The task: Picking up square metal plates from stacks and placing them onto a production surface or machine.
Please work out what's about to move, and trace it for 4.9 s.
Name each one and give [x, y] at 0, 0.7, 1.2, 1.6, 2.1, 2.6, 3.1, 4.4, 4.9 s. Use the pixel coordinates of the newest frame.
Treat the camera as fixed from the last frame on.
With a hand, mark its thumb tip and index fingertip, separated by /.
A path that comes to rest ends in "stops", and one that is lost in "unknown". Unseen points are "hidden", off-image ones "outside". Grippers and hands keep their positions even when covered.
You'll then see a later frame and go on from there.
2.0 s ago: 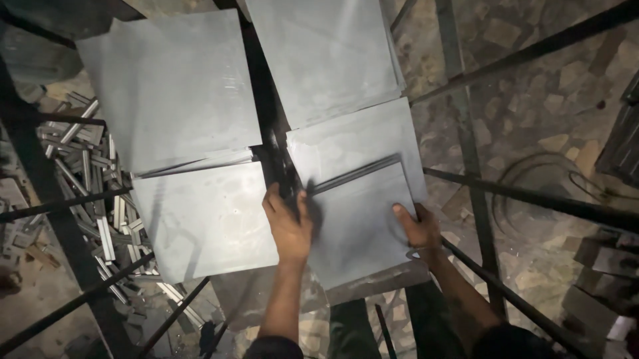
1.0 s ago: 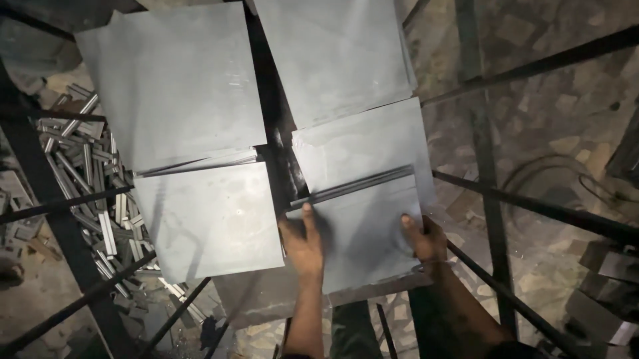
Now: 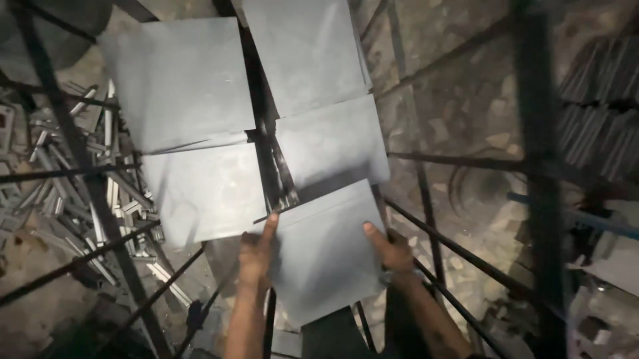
stack of square grey metal plates: [326, 251] outside outside outside outside outside outside outside outside
left hand: [273, 222]/[265, 244] outside outside outside outside outside outside outside outside
right hand: [367, 230]/[375, 234] outside/[406, 354] outside outside outside outside outside outside outside

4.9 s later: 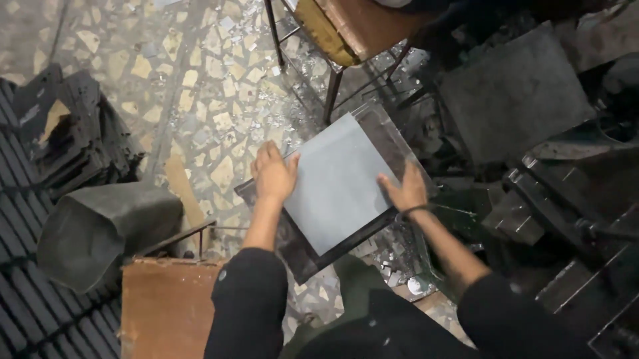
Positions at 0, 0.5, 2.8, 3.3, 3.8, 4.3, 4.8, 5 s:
left hand: [299, 157]/[273, 144] [329, 136]/[315, 148] unknown
right hand: [382, 176]/[404, 164] [377, 188]/[377, 200] outside outside outside outside outside outside

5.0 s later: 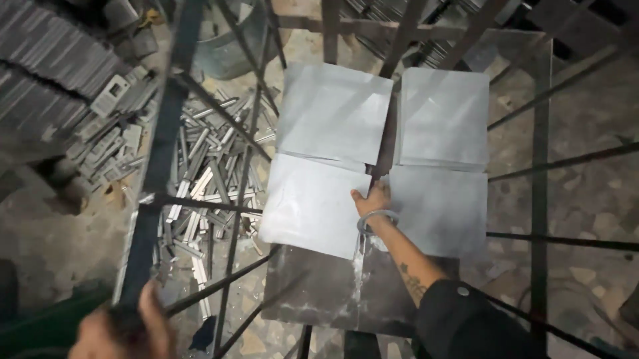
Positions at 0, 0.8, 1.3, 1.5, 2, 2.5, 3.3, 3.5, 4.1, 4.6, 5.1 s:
stack of square grey metal plates: [315, 206] [314, 203] [316, 202] [317, 202] [318, 201] [320, 202] [322, 207] [328, 212] [335, 220] [335, 248] [335, 254]
left hand: [145, 292]/[119, 315] [294, 197]/[267, 189] [277, 217]/[252, 220] [272, 212]/[266, 221] [275, 209]/[267, 219] [280, 209]/[270, 220] [291, 218]/[278, 231] [299, 232]/[289, 248] [300, 228]/[293, 240] [301, 267]/[299, 273] [301, 265]/[299, 261]
right hand: [355, 192]/[375, 187] [346, 193]/[363, 187] [324, 187]/[329, 158] [314, 186]/[322, 158] [311, 183]/[321, 157] [313, 185]/[322, 160] [317, 193]/[321, 166] [320, 201]/[320, 172] [355, 194]/[369, 188] [353, 223]/[364, 211] [354, 226]/[361, 214]

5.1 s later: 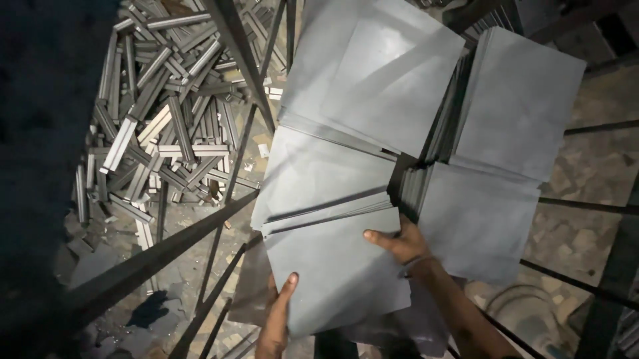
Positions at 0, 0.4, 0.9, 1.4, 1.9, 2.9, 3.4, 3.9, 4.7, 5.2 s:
stack of square grey metal plates: [337, 267] [339, 264] [338, 267] [343, 326] outside outside outside outside outside outside
left hand: [292, 279]/[286, 265] [290, 267]/[288, 260] [286, 257]/[287, 259] [280, 328]/[284, 324] outside outside outside outside outside outside
right hand: [369, 238]/[375, 218] [373, 236]/[375, 213] [371, 238]/[371, 217] [380, 296]/[376, 291] outside outside outside outside outside outside

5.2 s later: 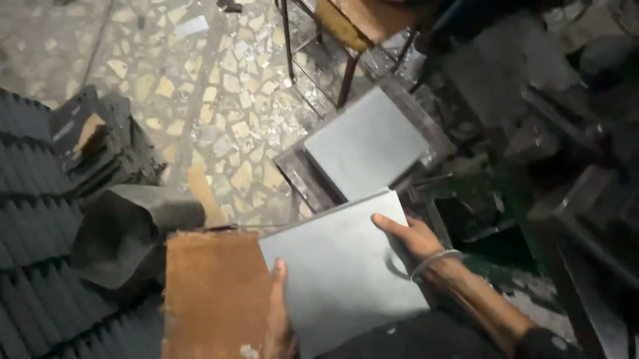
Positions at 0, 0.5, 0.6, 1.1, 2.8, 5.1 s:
stack of square grey metal plates: [341, 274] [378, 133] [376, 135] [367, 140] hidden hidden
left hand: [276, 261]/[287, 250] [304, 140]/[333, 142] [317, 142]/[339, 149] [337, 154]/[315, 171] unknown
right hand: [376, 216]/[381, 220] [405, 66]/[401, 92] [394, 76]/[404, 100] [398, 99]/[408, 109] [519, 306]/[529, 305] outside

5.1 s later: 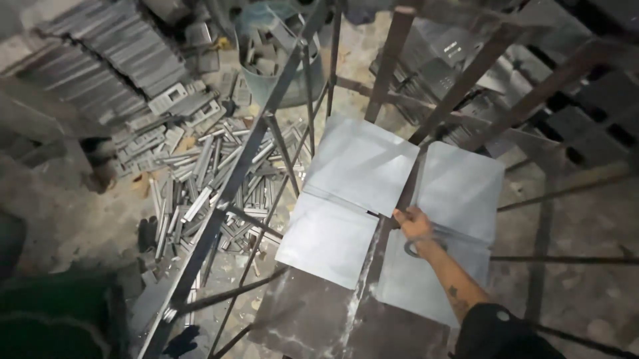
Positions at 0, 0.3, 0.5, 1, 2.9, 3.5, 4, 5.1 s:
stack of narrower grey metal plates: [369, 168] [369, 166] [364, 163] [349, 157] outside [338, 328] [327, 323] [332, 303]
right hand: [392, 210]/[404, 211] [389, 186]/[404, 189] [384, 176]/[400, 177] [363, 174]/[382, 173] unknown

